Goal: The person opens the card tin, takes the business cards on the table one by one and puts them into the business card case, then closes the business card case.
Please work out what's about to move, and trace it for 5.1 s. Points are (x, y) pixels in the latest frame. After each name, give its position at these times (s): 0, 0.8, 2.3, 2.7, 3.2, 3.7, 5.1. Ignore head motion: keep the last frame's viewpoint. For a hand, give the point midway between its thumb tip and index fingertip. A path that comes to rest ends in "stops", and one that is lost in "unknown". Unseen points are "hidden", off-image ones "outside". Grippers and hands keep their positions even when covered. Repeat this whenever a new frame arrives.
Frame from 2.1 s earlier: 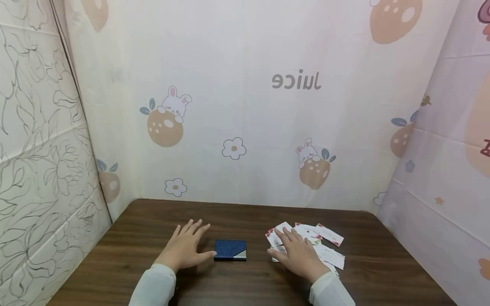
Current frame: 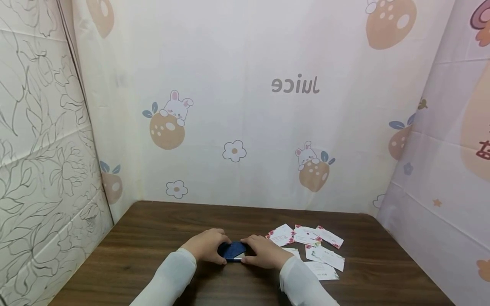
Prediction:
left hand: (235, 256) (235, 256) (231, 256) (231, 256) (231, 255) (229, 252) (226, 233)

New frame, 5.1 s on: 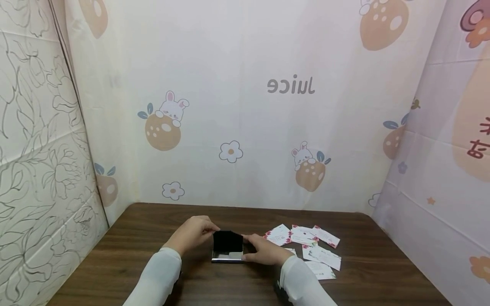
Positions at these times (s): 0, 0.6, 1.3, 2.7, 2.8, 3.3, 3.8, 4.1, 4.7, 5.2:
left hand: (223, 234) (225, 231) (226, 235) (224, 250) stops
right hand: (248, 248) (248, 246) (249, 248) (249, 248) (248, 248) (248, 248) (249, 248) (257, 246) (278, 243) (289, 243)

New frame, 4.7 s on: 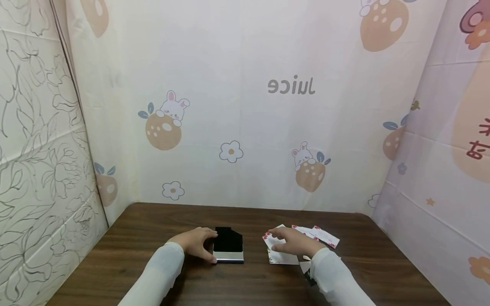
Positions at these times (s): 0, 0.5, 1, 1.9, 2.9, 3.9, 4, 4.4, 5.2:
white business card with red flowers: (270, 241) (270, 241) (273, 240) (274, 238) (278, 236) (275, 230) (271, 229) (254, 229) (229, 235)
right hand: (278, 242) (289, 243) (288, 237) (287, 240) (287, 237) (284, 225) (280, 224) (263, 223) (238, 231)

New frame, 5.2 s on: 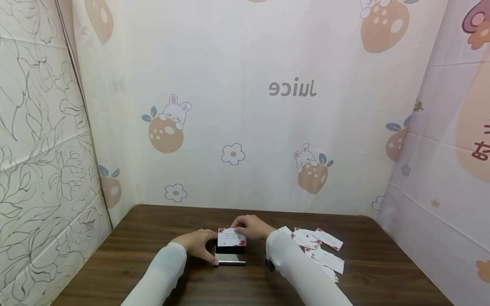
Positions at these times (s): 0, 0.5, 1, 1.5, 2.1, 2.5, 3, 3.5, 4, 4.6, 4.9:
white business card with red flowers: (231, 237) (230, 243) (230, 246) (230, 250) stops
right hand: (240, 232) (240, 238) (240, 241) (240, 250) (240, 253) (244, 250) (266, 243) (284, 252) (296, 260) stops

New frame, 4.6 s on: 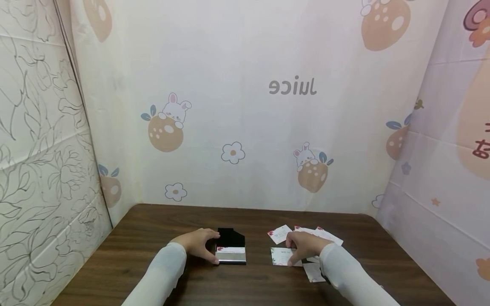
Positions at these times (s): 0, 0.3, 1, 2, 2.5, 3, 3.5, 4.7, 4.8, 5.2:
white business card with green leaves: (284, 256) (285, 256) (285, 255) (274, 244) (248, 239) (236, 239) (231, 243) (229, 250) stops
right hand: (297, 258) (295, 258) (294, 250) (283, 237) (258, 232) (246, 232) (240, 236) (241, 251) stops

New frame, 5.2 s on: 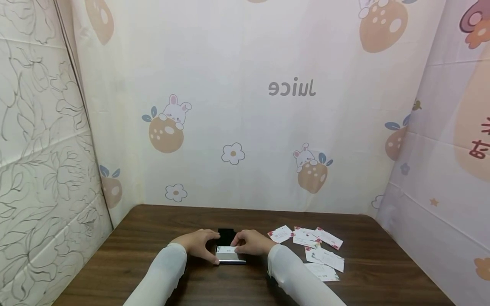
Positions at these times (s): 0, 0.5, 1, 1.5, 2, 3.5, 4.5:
right hand: (241, 252) (242, 252) (250, 240) (283, 232) (311, 233) (340, 241) (340, 239)

